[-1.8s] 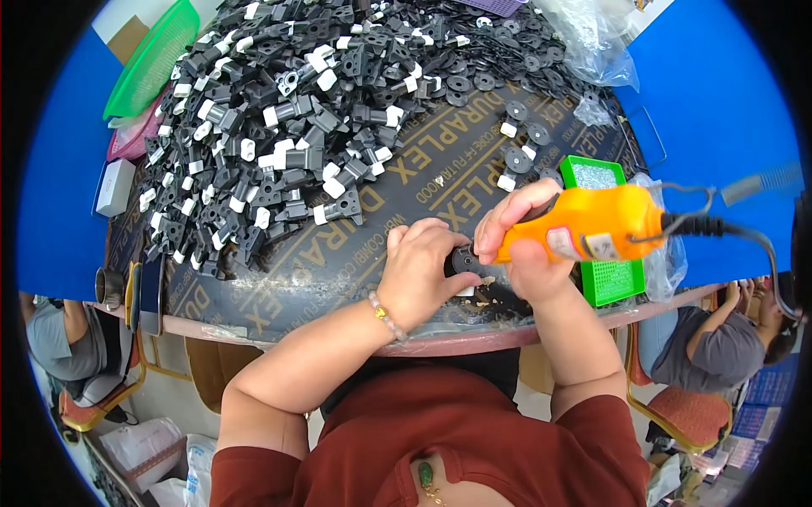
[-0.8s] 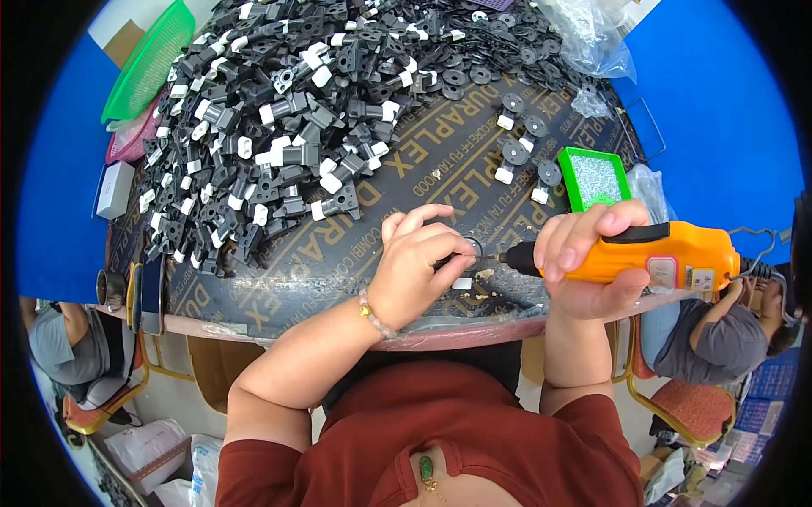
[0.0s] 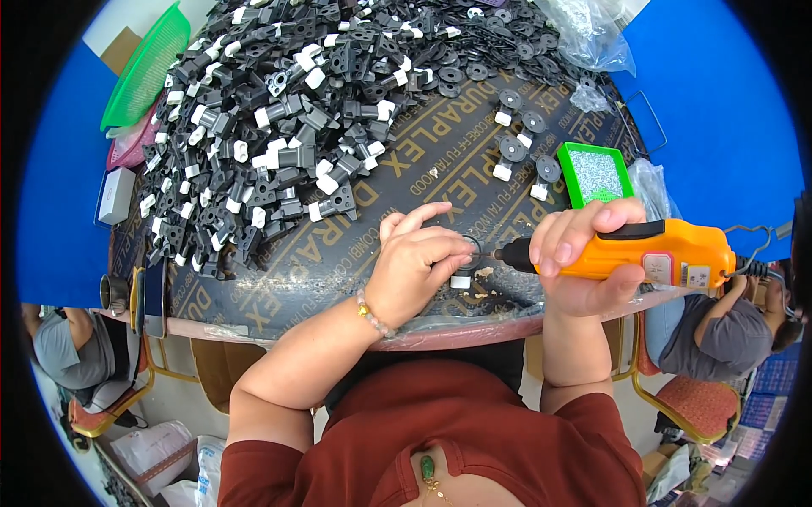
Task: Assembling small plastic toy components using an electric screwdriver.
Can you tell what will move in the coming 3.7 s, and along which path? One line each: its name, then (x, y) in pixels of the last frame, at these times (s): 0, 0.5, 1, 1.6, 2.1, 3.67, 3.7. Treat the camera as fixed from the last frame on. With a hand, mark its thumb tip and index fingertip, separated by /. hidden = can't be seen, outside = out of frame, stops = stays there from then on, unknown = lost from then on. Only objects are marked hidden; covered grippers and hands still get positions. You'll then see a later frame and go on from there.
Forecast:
orange electric screwdriver: (631, 252) (606, 245) (593, 244) (595, 248) (591, 246) (706, 238) (707, 235)
black disc assembly with white tip: (511, 152) (511, 152) (511, 152) (511, 152) (511, 152) (521, 137) (518, 141)
left hand: (462, 262)/(464, 254) (462, 274)/(456, 266) (463, 273)/(451, 265) (464, 273)/(453, 266) (464, 272)/(452, 265) (548, 161)/(553, 143) (535, 155)/(541, 135)
right hand: (650, 287)/(605, 216) (593, 271)/(563, 214) (512, 263)/(518, 226) (546, 276)/(531, 219) (513, 268)/(518, 223) (692, 218)/(694, 212) (692, 213)/(693, 208)

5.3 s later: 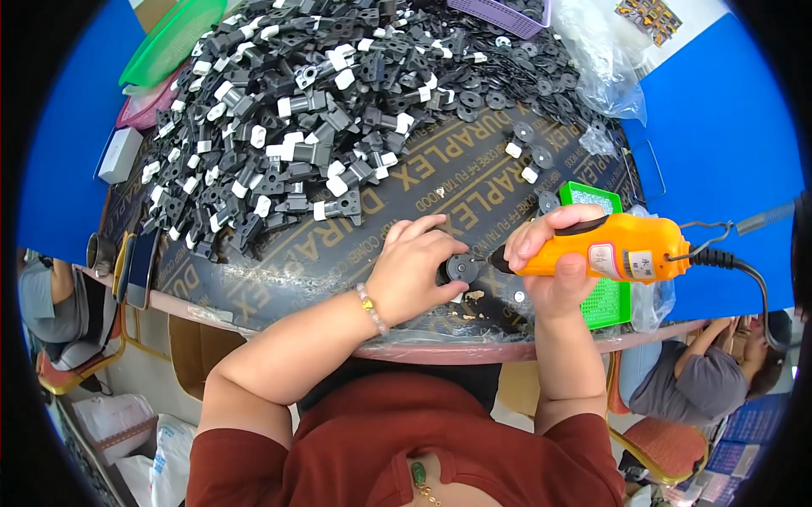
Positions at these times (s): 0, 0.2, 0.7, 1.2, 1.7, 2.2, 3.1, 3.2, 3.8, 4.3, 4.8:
orange electric screwdriver: (600, 247) (589, 245) (589, 234) (678, 243) (685, 252) (598, 244) (601, 244) (645, 253) (677, 251) (695, 287) (605, 270)
black disc assembly with white tip: (461, 270) (457, 271) (460, 272) (474, 270) (476, 269) (468, 271) (469, 272) (468, 274) (484, 273) (482, 272) (475, 272)
right hand: (579, 265)/(559, 216) (553, 258)/(547, 217) (551, 247)/(546, 210) (670, 222)/(666, 225) (681, 232)/(679, 230) (574, 262)/(559, 212) (580, 262)/(562, 215) (631, 256)/(617, 212) (668, 230)/(665, 233) (697, 274)/(689, 252) (571, 291)/(563, 241)

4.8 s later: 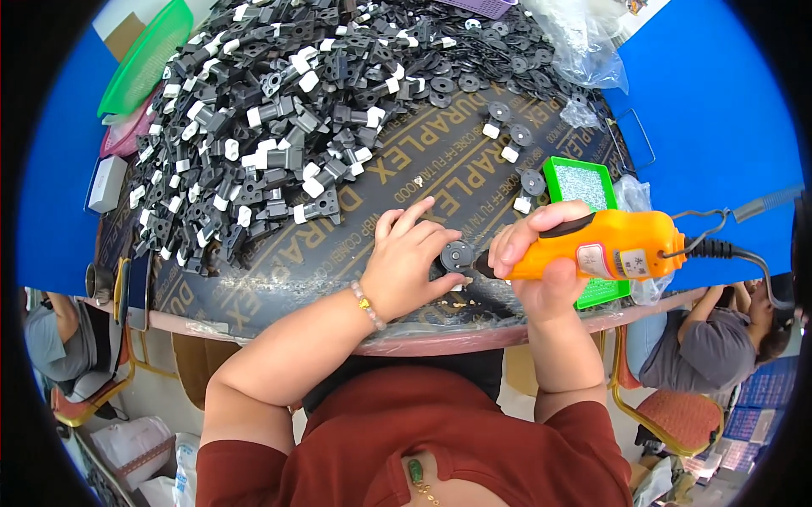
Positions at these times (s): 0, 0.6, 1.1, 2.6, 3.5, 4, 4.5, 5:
orange electric screwdriver: (591, 246) (568, 247) (678, 277) (674, 224) (637, 257) (567, 216) (555, 224) (650, 212)
black disc assembly with white tip: (457, 259) (455, 258) (270, 356) hidden hidden hidden hidden hidden
black disc assembly with white tip: (497, 115) (497, 115) (497, 115) (436, 266) (429, 268) stops
left hand: (455, 279)/(457, 237) (455, 277)/(457, 238) (277, 376)/(271, 333) (431, 287)/(442, 245) (433, 289)/(433, 249) stops
right hand: (555, 270)/(544, 218) (485, 269)/(504, 228) (683, 297)/(657, 244) (659, 205)/(660, 202) (634, 271)/(612, 214) (517, 231)/(514, 189) (470, 247)/(489, 208) (623, 206)/(613, 177)

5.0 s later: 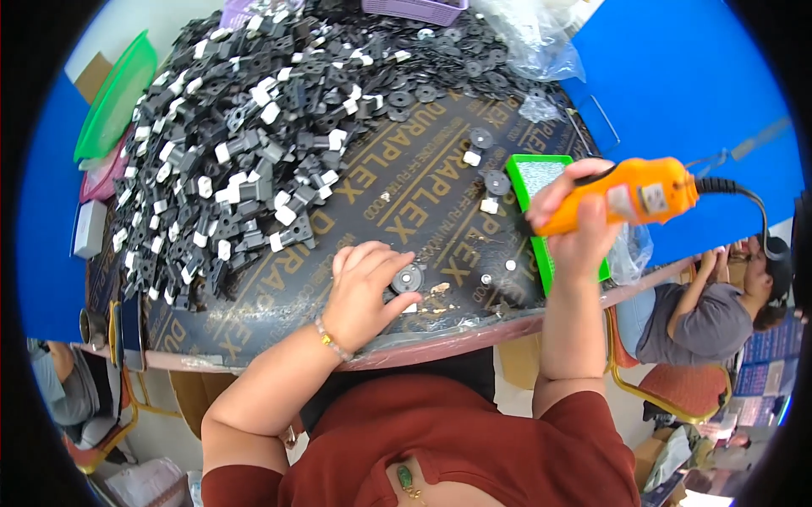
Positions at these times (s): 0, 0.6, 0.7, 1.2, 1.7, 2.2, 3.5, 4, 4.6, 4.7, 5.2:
orange electric screwdriver: (614, 196) (643, 193) (642, 193) (582, 229) (508, 222) (611, 209) (630, 255) (524, 249) (519, 232) (591, 247) (666, 264)
black disc assembly with white tip: (406, 280) (423, 276) (424, 276) (409, 280) (403, 281) (405, 281) (413, 278) (403, 283) (391, 298) (351, 341) hidden
left hand: (415, 299)/(411, 259) (414, 298)/(409, 253) (414, 298)/(408, 254) (417, 299)/(409, 260) (421, 299)/(412, 261) (418, 300)/(410, 262) (415, 298)/(408, 259) (419, 297)/(411, 260) (401, 309)/(395, 272) (358, 351)/(353, 312) (321, 289)/(313, 259)
right hand: (585, 194)/(574, 167) (630, 176)/(629, 178) (629, 176)/(628, 178) (565, 250)/(536, 195) (448, 250)/(443, 218) (588, 208)/(573, 175) (629, 270)/(604, 216) (495, 286)/(476, 228) (495, 272)/(458, 218) (575, 284)/(528, 213) (660, 264)/(649, 234)

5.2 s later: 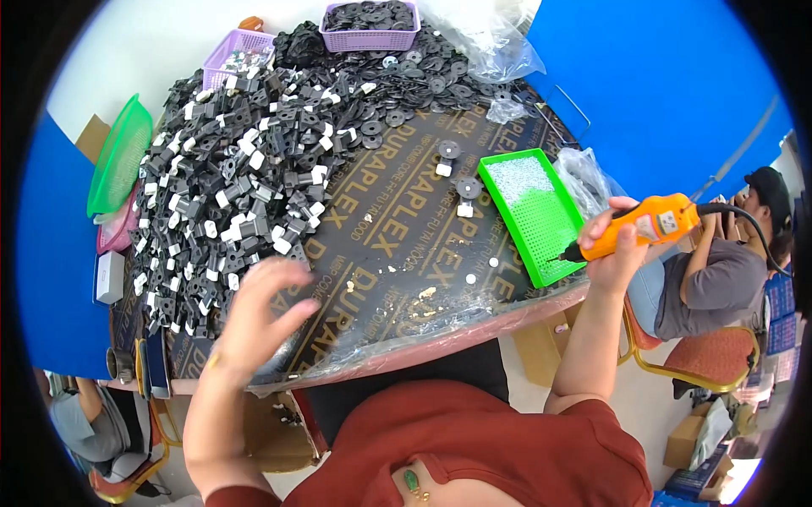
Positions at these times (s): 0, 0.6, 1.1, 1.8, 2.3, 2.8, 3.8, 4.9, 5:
orange electric screwdriver: (638, 227) (626, 178) (607, 161) (490, 214) (467, 203) (479, 198) (603, 153) (461, 199) (449, 207)
black disc assembly with white tip: (448, 153) (428, 159) (398, 280) (400, 279) stops
left hand: (310, 310)/(301, 285) (431, 168)/(429, 152) (400, 299)/(398, 262) (407, 297)/(400, 263) (410, 299)/(401, 264) stops
right hand: (629, 228)/(616, 201) (604, 166)/(604, 162) (584, 153)/(587, 151) (436, 250)/(434, 205) (420, 238)/(419, 202) (445, 227)/(429, 197) (582, 140)/(584, 144) (412, 231)/(409, 207) (395, 242)/(400, 217)

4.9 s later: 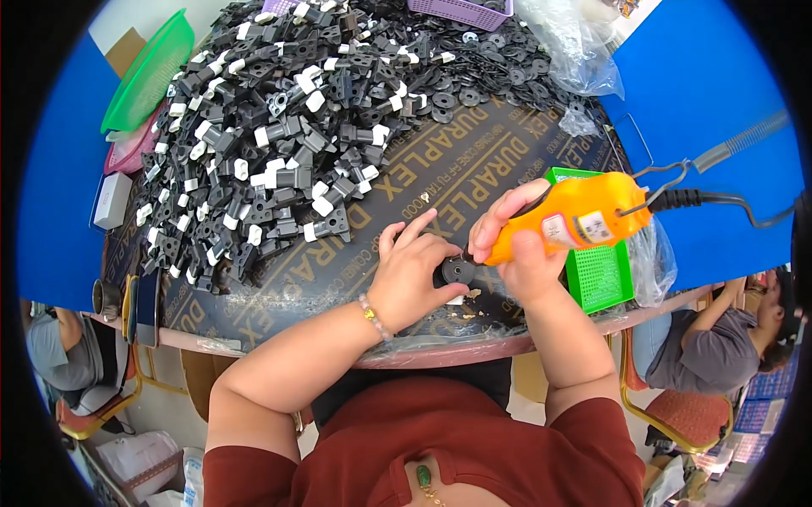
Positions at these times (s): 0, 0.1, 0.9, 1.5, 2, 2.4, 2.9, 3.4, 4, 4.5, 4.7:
orange electric screwdriver: (571, 218) (557, 222) (672, 206) (673, 209) (620, 262) (580, 249) (580, 255) (595, 235) (691, 276) (687, 232) (678, 209)
black disc assembly with white tip: (535, 196) (535, 196) (535, 196) (535, 196) (535, 196) (535, 196) (535, 196) (535, 196) (535, 196) (530, 198) (503, 219)
left hand: (459, 291)/(455, 255) (459, 292)/(456, 256) (457, 290)/(454, 256) (457, 291)/(452, 255) (458, 292)/(459, 248) (459, 290)/(461, 255) (460, 289)/(461, 256) (442, 298)/(443, 263) (340, 323)/(325, 296) (527, 208)/(528, 189) (503, 233)/(508, 203)
right hand: (517, 237)/(505, 205) (494, 243)/(494, 213) (661, 187)/(657, 190) (663, 190)/(659, 191) (589, 284)/(572, 229) (545, 276)/(523, 225) (522, 281)/(520, 234) (571, 263)/(538, 207) (698, 276)/(685, 246) (676, 214)/(674, 210) (666, 193)/(665, 193)

